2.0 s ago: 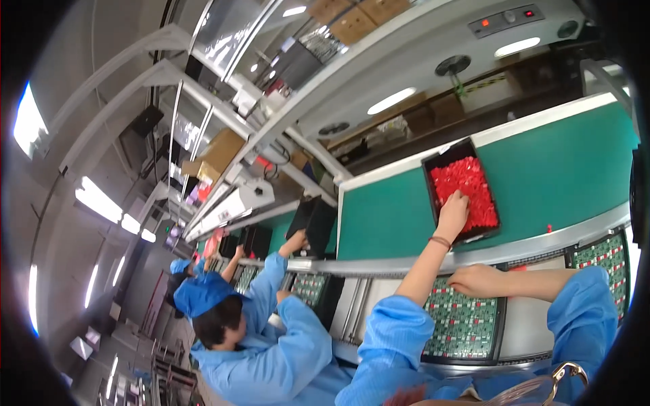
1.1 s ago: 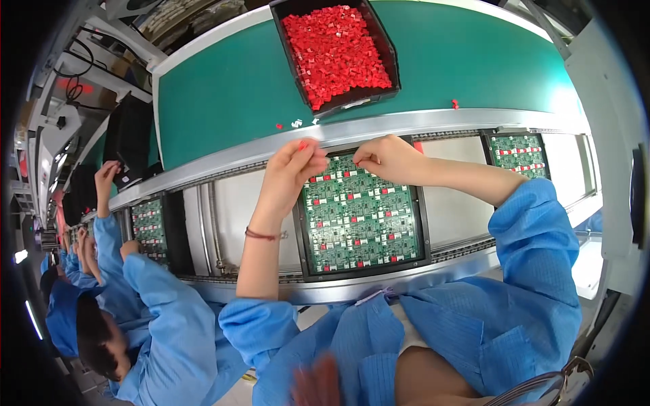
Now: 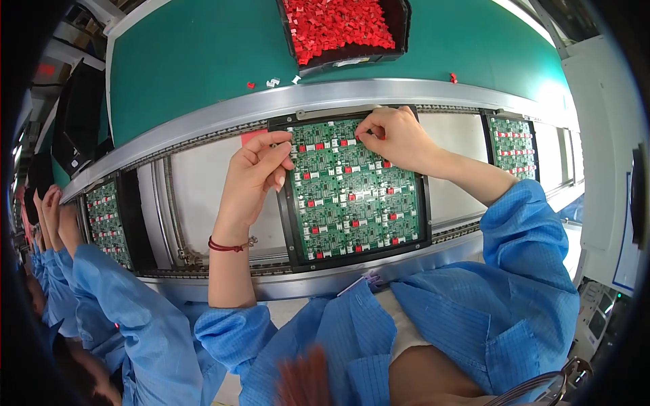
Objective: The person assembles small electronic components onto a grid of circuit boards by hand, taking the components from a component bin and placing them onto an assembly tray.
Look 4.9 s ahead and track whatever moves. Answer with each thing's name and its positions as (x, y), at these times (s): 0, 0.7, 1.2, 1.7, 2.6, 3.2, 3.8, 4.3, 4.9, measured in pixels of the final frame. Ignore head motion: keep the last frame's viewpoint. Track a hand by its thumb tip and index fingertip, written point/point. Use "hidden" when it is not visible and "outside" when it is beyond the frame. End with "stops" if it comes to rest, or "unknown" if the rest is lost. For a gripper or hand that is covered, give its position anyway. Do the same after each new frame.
black tray of green circuit boards: (352, 189) (352, 189) (319, 188) (306, 190) stops
small red component: (359, 138) hidden hidden (345, 139) stops
small red component: hidden hidden hidden hidden hidden (324, 16) (331, 102) (349, 142) (345, 158)
left hand: (285, 143)/(290, 138) (287, 142)/(294, 132) (270, 131)/(273, 116) (228, 123)/(233, 112) (264, 181)/(263, 174) stops
right hand: (367, 139)/(367, 136) (434, 137)/(437, 134) (396, 164)/(408, 153) (358, 22)/(356, 14) (353, 24)/(345, 23) (337, 15)/(335, 14) (334, 113)/(332, 97) (353, 149)/(344, 143) (350, 167)/(346, 155)

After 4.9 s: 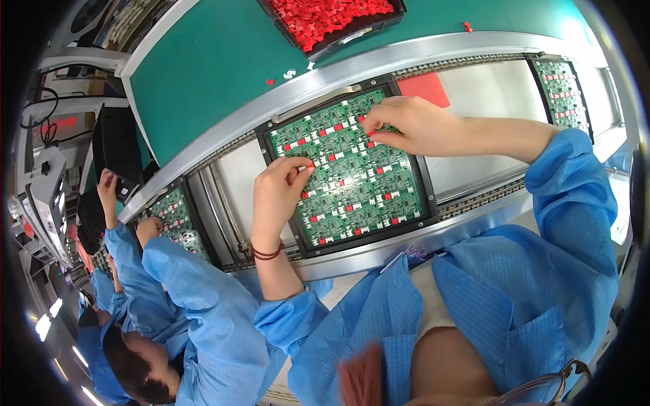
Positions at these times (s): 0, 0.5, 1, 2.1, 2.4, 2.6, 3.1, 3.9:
small red component: (311, 164) (313, 164) (296, 171) (296, 171) hidden hidden hidden hidden
small red component: (372, 134) (385, 139) stops
small red component: hidden hidden hidden (238, 154) (285, 148) (323, 143) (344, 154) (350, 153)
small red component: hidden hidden hidden hidden (309, 37) (375, 132) (420, 159) (412, 166)
left hand: (308, 173)/(306, 166) (308, 175)/(308, 165) (268, 168)/(275, 159) (244, 159)/(241, 150) (284, 154)/(285, 140) (324, 151)/(321, 140) (342, 161)/(340, 151) (347, 159)/(345, 153)
right hand: (378, 141)/(372, 130) (391, 144)/(391, 136) (350, 75)/(343, 62) (292, 22)/(297, 16) (315, 54)/(316, 42) (377, 143)/(378, 135) (423, 170)/(418, 161) (416, 176)/(416, 169)

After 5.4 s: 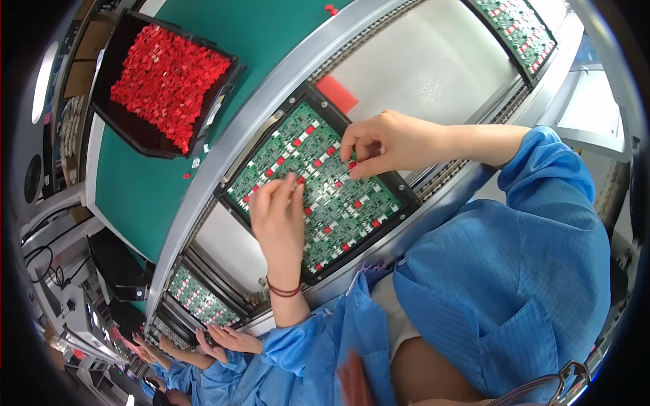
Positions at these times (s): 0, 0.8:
small red component: (301, 180) (296, 206)
left hand: (299, 188)/(289, 178) (300, 212)/(296, 198)
right hand: (358, 180)/(355, 166) (373, 167)/(374, 157)

